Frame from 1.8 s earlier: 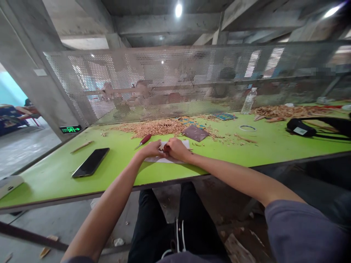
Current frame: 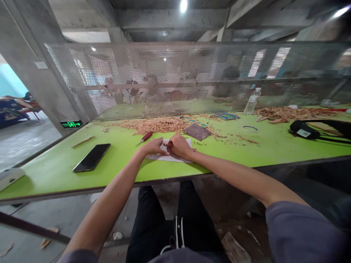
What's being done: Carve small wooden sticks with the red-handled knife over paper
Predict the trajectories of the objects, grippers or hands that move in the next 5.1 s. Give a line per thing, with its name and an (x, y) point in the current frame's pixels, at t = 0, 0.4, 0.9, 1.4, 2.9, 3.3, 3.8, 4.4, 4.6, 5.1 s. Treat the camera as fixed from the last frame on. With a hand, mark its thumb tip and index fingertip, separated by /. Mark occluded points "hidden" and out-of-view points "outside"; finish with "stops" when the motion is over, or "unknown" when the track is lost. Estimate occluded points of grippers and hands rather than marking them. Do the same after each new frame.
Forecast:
left hand: (169, 155)/(165, 145) (169, 155)/(166, 143) (169, 155)/(165, 145) (169, 155)/(166, 143) (166, 148)/(166, 143) (168, 153)/(167, 145) stops

